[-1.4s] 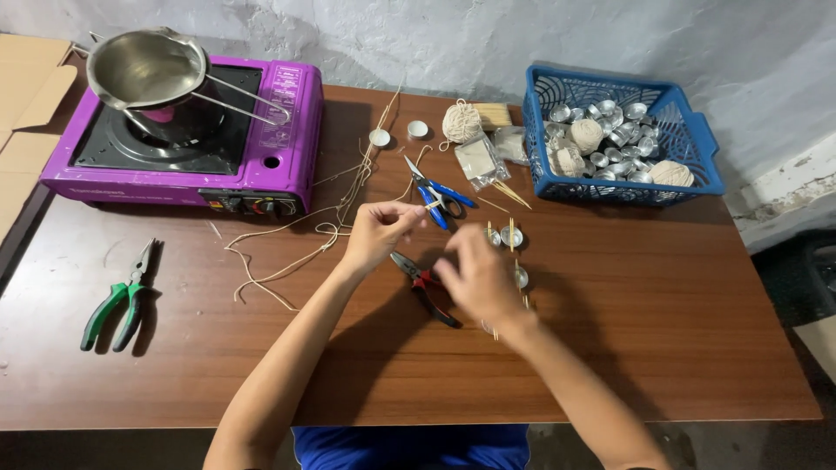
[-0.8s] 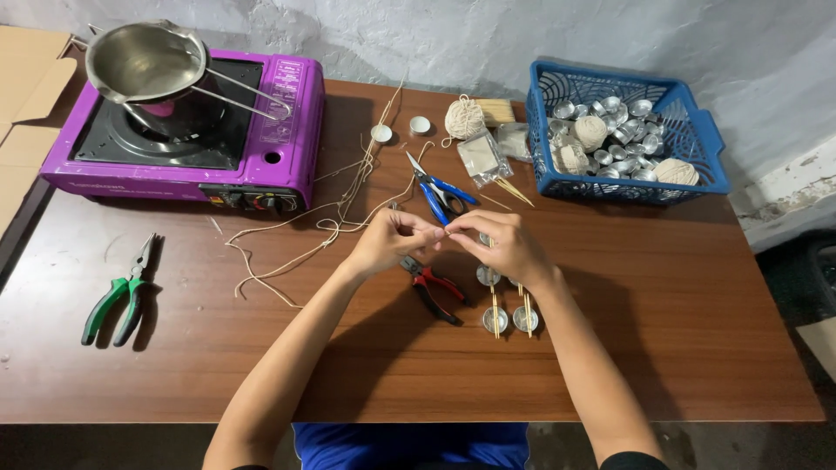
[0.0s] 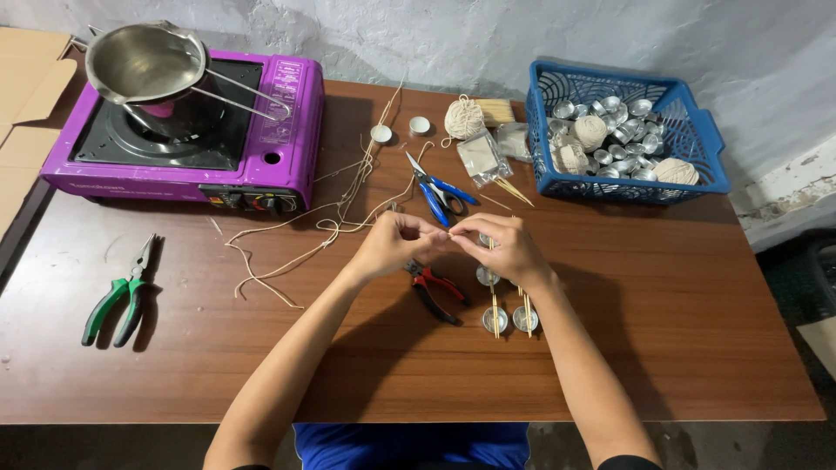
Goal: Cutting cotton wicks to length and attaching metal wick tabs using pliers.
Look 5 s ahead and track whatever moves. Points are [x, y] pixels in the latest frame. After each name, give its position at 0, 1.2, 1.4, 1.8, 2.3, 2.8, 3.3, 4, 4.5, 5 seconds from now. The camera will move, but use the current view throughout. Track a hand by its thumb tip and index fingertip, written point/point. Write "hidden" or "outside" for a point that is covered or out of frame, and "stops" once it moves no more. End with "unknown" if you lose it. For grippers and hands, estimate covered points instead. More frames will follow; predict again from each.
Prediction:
red and black pliers: [427, 281] [427, 281] [427, 281] [427, 281] [427, 281] [425, 275] [454, 237] [450, 236] [453, 239] [460, 241]
pair of toothpicks: [448, 231] [448, 234] [448, 235] [449, 235] [443, 218] [425, 201] [413, 189] [418, 199] [421, 203] [421, 207]
left hand: [445, 241]/[449, 239] [446, 239]/[448, 236] [448, 238]/[448, 239] [446, 240]/[448, 239] [433, 226]/[438, 223] [420, 206]/[422, 202] [409, 196]/[410, 194] [416, 204]/[418, 200] [422, 204]/[423, 202] [368, 199]/[371, 192]
right hand: [453, 238]/[450, 235] [452, 236]/[448, 237] [453, 238]/[449, 237] [454, 238]/[452, 238] [462, 230]/[464, 211] [429, 302]/[443, 290] [465, 252]/[467, 261] [456, 249]/[458, 256] [459, 255]/[456, 257] [467, 254]/[462, 259]

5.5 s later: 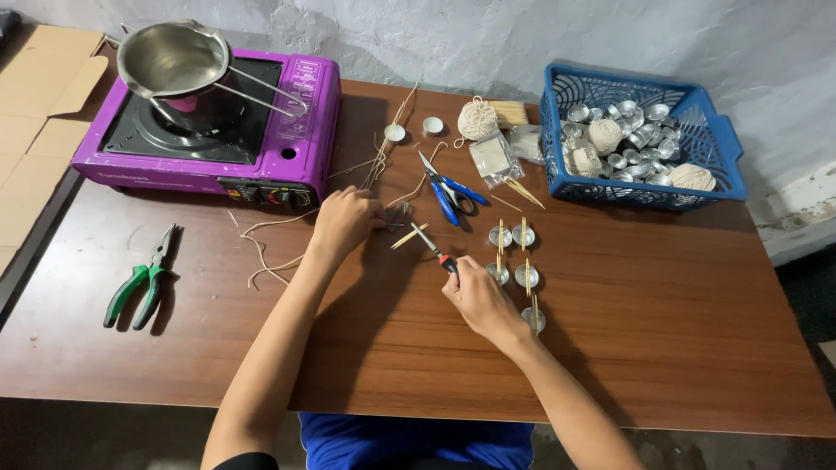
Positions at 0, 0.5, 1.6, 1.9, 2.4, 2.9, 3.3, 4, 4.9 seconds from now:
red and black pliers: [445, 262] [437, 267] [423, 278] [423, 283] stops
blue wire cutters: [445, 187] [445, 187] [445, 187] [445, 187] [445, 187] [453, 173] stops
black-handled scissors: [458, 197] [458, 197] [458, 197] [458, 197] [458, 197] [458, 197] [434, 186] [450, 204] [401, 233]
pair of toothpicks: [409, 236] [400, 248] [382, 265] stops
long cotton wick string: [295, 260] [295, 260] [381, 207] [382, 207] [382, 207] [379, 208] [380, 206] [381, 199] [376, 199]
left hand: [381, 226]/[377, 218] [369, 225]/[373, 200] [380, 220]/[379, 214] [385, 221]/[383, 214] [386, 222]/[383, 216] [383, 221]/[381, 215] [385, 220]/[383, 214] [382, 210]/[381, 204] [388, 212]/[387, 209]
right hand: [451, 278]/[454, 283] [445, 287]/[455, 282] [432, 292]/[443, 290] [423, 305]/[438, 295] [432, 229]/[454, 218] [462, 179]/[469, 173] [451, 198]/[459, 197] [454, 243]/[451, 223] [397, 255]/[402, 254]

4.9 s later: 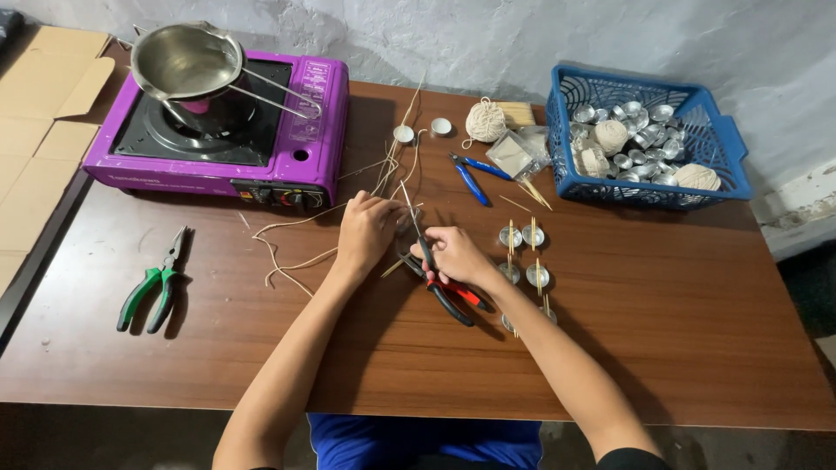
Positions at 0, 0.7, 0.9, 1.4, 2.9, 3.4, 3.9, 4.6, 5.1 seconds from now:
red and black pliers: [440, 287] [440, 287] [440, 287] [440, 287] [440, 287] [440, 287] [440, 287] [449, 266] [461, 255]
black-handled scissors: [419, 232] [433, 237] [459, 213] [448, 213] hidden hidden [447, 216] stops
pair of toothpicks: [395, 266] [395, 266] [395, 266] [395, 266] [395, 266] [395, 266] [395, 266] [412, 239] [431, 220]
long cotton wick string: [396, 198] [396, 199] [350, 238] stops
left hand: [403, 212]/[401, 209] [404, 210]/[401, 209] [379, 199]/[384, 201] [381, 207]/[385, 204] [367, 218]/[355, 212] [365, 214]/[358, 209] [399, 203]/[398, 201] [397, 209]/[397, 210] [423, 225]/[421, 224]
right hand: [412, 254]/[417, 253] [425, 256]/[429, 255] [461, 241]/[463, 228] [456, 237]/[458, 222] [399, 204]/[397, 201] [390, 198]/[392, 197] [412, 212]/[413, 208] [448, 278]/[455, 283] [455, 265]/[461, 270]

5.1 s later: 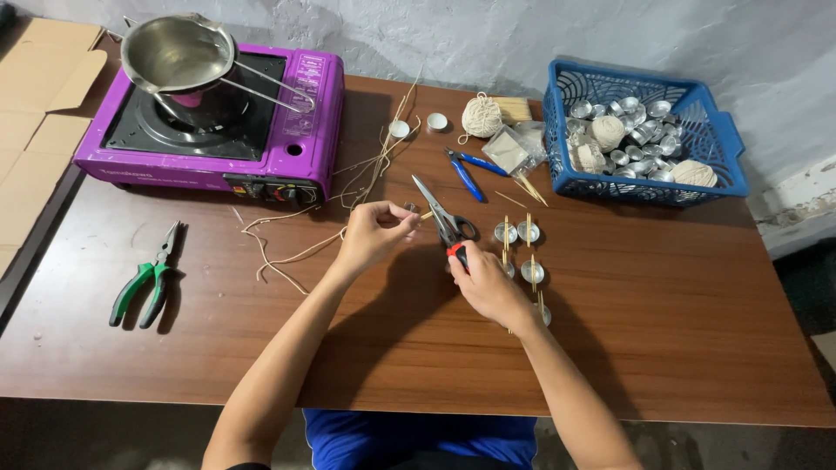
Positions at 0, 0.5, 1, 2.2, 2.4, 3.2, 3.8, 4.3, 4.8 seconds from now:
left hand: [418, 220]/[416, 219] [414, 205]/[415, 204] [413, 204]/[416, 199] [421, 214]/[423, 208] [422, 214]/[424, 208] [423, 223]/[429, 208] [421, 222]/[426, 218] stops
right hand: [450, 260]/[456, 266] [455, 251]/[460, 259] [454, 243]/[448, 269] [444, 251]/[440, 278] [444, 253]/[441, 278] [448, 257]/[450, 274] stops

